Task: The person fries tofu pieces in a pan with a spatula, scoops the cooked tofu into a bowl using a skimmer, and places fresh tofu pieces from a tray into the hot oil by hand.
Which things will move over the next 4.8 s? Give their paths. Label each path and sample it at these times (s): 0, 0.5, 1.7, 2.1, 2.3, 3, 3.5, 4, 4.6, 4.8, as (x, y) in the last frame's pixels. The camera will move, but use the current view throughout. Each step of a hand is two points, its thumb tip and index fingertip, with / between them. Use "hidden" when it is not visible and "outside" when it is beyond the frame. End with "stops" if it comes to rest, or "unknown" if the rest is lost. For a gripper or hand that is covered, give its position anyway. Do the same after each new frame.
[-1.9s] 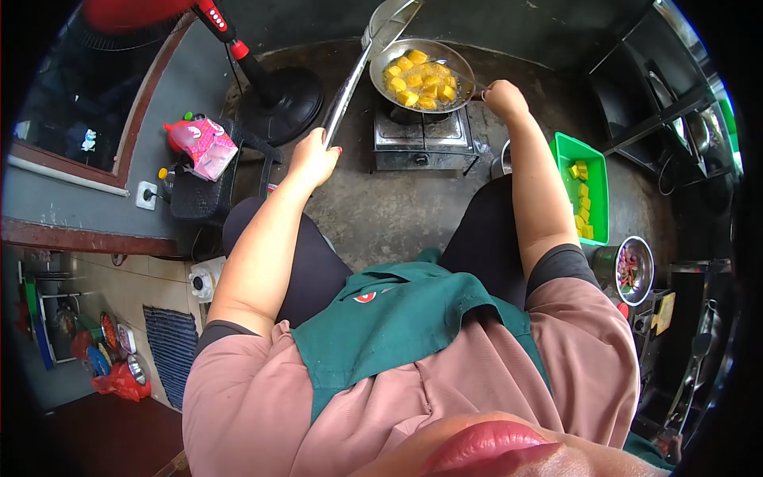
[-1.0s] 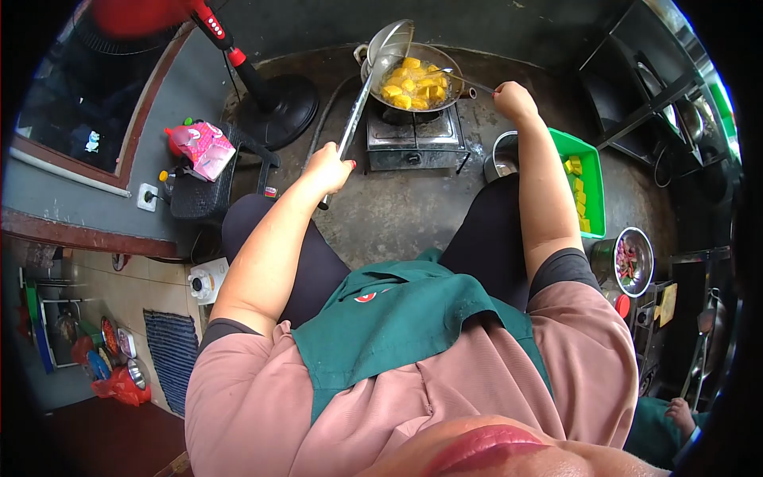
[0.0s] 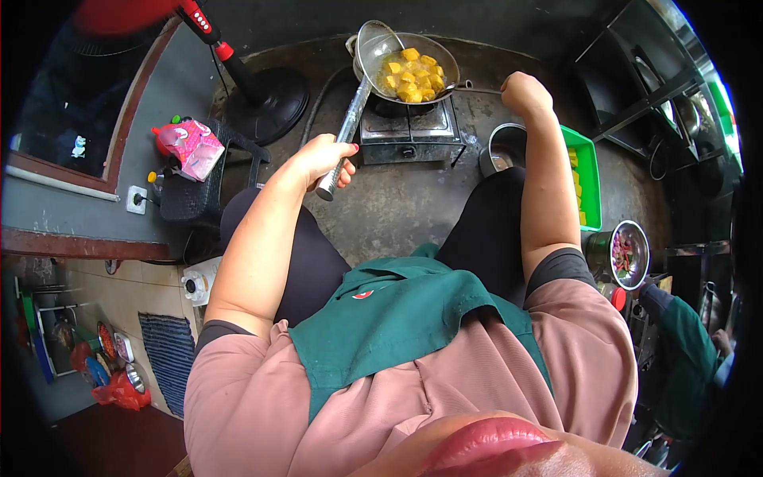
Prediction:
metal mesh skimmer: (371, 73) (373, 76) (389, 80) (389, 81) (389, 81) (393, 79) (395, 82) stops
metal spatula: (469, 89) (460, 94) (470, 68) (471, 70) (466, 70) (453, 78) (461, 69) stops
left hand: (356, 146)/(348, 154) (360, 146)/(353, 156) (374, 113)/(389, 133) (382, 118)/(391, 133) (383, 120)/(391, 133) (383, 154)/(387, 154) (390, 167)/(389, 168) (409, 167)/(406, 172) (416, 167)/(412, 172) (418, 168)/(412, 172)
right hand: (511, 92)/(508, 91) (491, 99)/(487, 98) (500, 83)/(497, 83) (491, 85)/(490, 83) (483, 85)/(484, 84) (467, 76)/(463, 73) (480, 83)/(478, 82) stops

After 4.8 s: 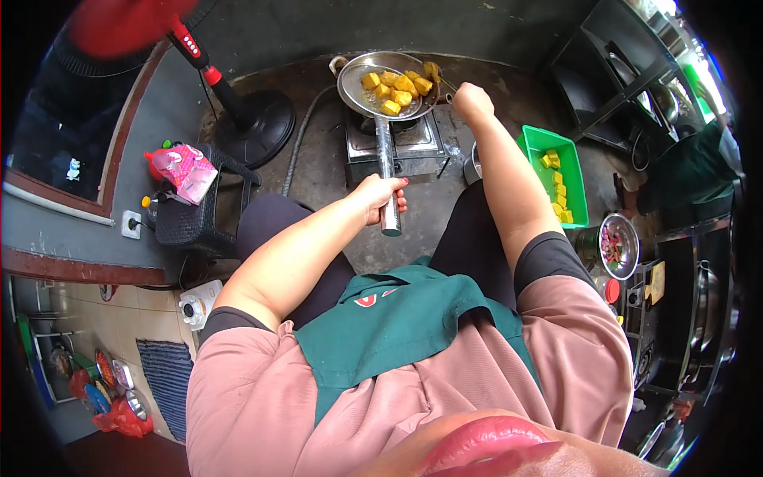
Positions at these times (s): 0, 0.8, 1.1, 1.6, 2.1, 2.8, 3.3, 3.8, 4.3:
metal mesh skimmer: (381, 105) (388, 104) (391, 101) (385, 98) (375, 73) (391, 84) (395, 93) (392, 92) (419, 103)
metal spatula: (446, 82) (454, 75) (454, 80) (442, 72) (480, 48) (540, 100) (539, 112) (550, 121) (571, 141)
batch of golden fried tofu: (396, 91) (400, 90) (403, 87) (392, 80) (384, 54) (398, 70) (402, 79) (397, 76) (428, 87)
left hand: (407, 181)/(401, 186) (400, 179)/(397, 183) (394, 178)/(391, 180) (385, 180)/(383, 182) (372, 188)/(369, 188) (378, 184)/(377, 185) (385, 188)/(385, 188) (385, 172)/(385, 179) (403, 199)/(399, 201)
right hand: (463, 99)/(461, 98) (471, 93)/(469, 90) (470, 97)/(465, 90) (465, 90)/(460, 81) (501, 74)/(497, 69) (555, 113)/(550, 110) (558, 131)/(552, 125) (568, 140)/(563, 133) (585, 163)/(579, 153)

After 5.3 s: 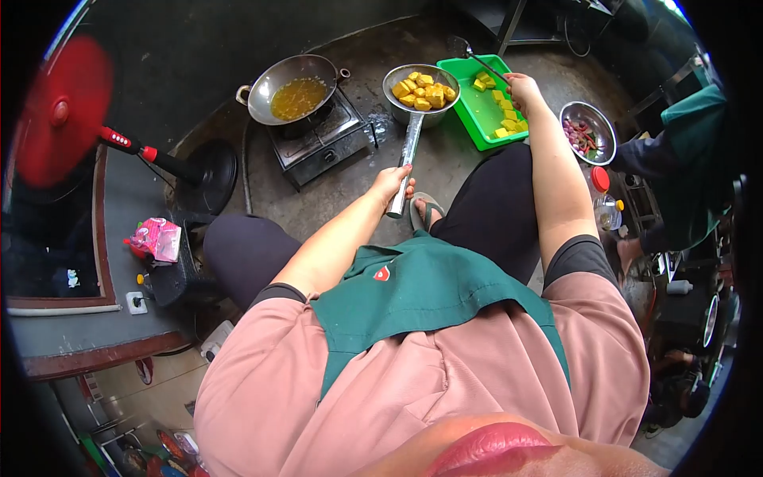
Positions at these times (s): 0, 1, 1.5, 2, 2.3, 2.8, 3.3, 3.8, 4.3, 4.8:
metal mesh skimmer: (418, 105) (402, 63) (402, 63) (405, 58) (416, 59) (417, 65) stops
metal spatula: (484, 64) (411, 59) (407, 69) (416, 61) stops
green plastic tray: (486, 101) (486, 101) (486, 101) (486, 101) (486, 101) (485, 94) (467, 106) (439, 109) stops
batch of golden fried tofu: (422, 92) (403, 52) (403, 52) (404, 48) (407, 49) (404, 57) stops
left hand: (410, 165)/(411, 171) (292, 179)/(280, 165) (256, 216)/(248, 207) (246, 228)/(239, 221) (248, 224)/(242, 214) (248, 226)/(242, 216) (247, 231)/(239, 222) (251, 233)/(244, 222) stops
right hand: (509, 78)/(502, 75) (430, 69)/(427, 71) (422, 90)/(424, 109) (419, 115)/(409, 113) (455, 118)/(452, 116) (479, 129)/(484, 124) (442, 158)/(446, 143) (392, 135)/(390, 121) (424, 145)/(425, 139) (416, 153)/(422, 146)

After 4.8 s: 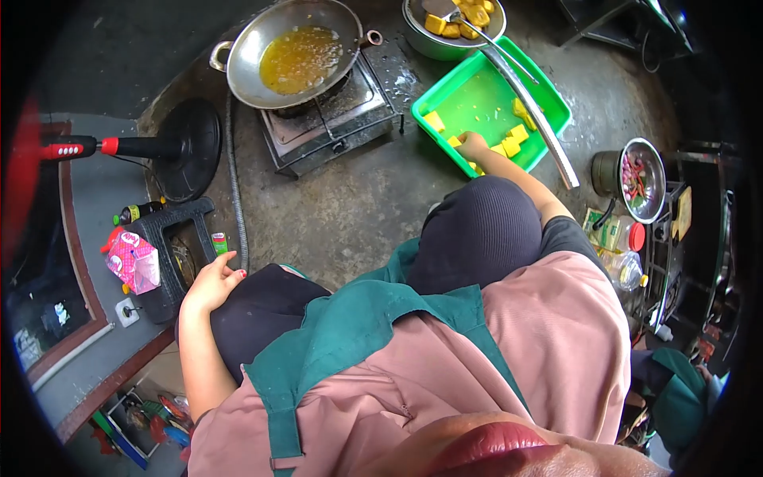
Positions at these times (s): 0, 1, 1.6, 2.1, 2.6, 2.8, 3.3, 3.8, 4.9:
yellow tofu piece: (455, 142) (326, 68) (294, 56) stops
yellow tofu piece: (434, 122) (434, 122) (434, 122) (434, 117) (434, 116) (434, 118) (419, 87) (329, 73) (305, 59)
right hand: (451, 151)/(459, 140) (329, 74)/(319, 60) (382, 55)/(370, 50) (432, 124)/(438, 112) (427, 123)/(435, 114) (426, 125)/(433, 116) (421, 87)/(414, 79) (333, 67)/(318, 69) (488, 154)/(482, 140)

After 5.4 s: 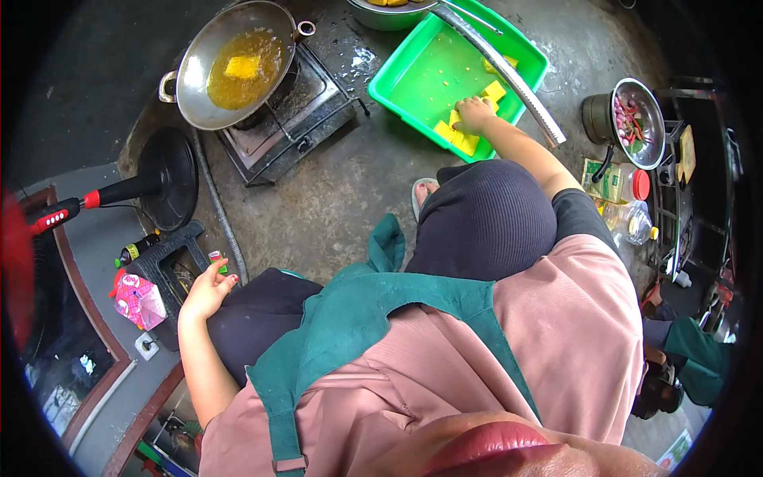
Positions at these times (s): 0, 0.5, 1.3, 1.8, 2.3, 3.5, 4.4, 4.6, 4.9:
yellow tofu piece: (457, 118) (455, 121) (430, 90) (267, 66) (253, 78) (253, 78) hidden hidden hidden
yellow tofu piece: (466, 143) (466, 143) (466, 143) hidden hidden (462, 138) (245, 77) (231, 92) (212, 114)
left hand: (234, 279)/(225, 261) (233, 279)/(225, 261) (233, 289)/(222, 266) (232, 303)/(221, 279) (232, 301)/(221, 277) (238, 281)/(228, 258) (236, 297)/(225, 270) stops
right hand: (456, 128)/(460, 110) (460, 129)/(452, 117) (435, 96)/(430, 82) (269, 61)/(261, 59) (283, 66)/(272, 63) (469, 152)/(463, 134) (251, 80)/(248, 66) (235, 96)/(237, 87) (195, 114)/(201, 99)

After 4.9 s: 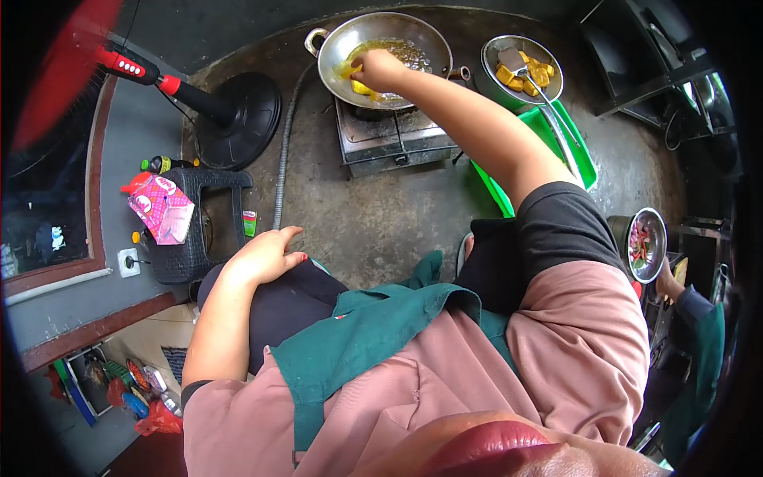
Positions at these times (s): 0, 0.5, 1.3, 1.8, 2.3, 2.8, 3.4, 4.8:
yellow tofu piece: (361, 87) (396, 83) hidden hidden hidden hidden hidden hidden
yellow tofu piece: (511, 202) (511, 202) (510, 204) (510, 195) (471, 86) (429, 83) (404, 80) hidden
yellow tofu piece: hidden hidden hidden (521, 214) (521, 214) (521, 214) (521, 214) (516, 121)
left hand: (302, 258)/(298, 229) (302, 256)/(299, 229) (314, 243)/(308, 220) (311, 245)/(303, 221) (304, 248)/(299, 222) (302, 252)/(298, 224) (298, 250)/(292, 226) (306, 249)/(301, 222)
right hand: (352, 77)/(359, 69) (509, 132)/(508, 131) (514, 213)/(505, 198) (513, 205)/(509, 192) (474, 96)/(472, 79) (437, 72)/(432, 71) (534, 188)/(523, 184) (513, 128)/(519, 114)

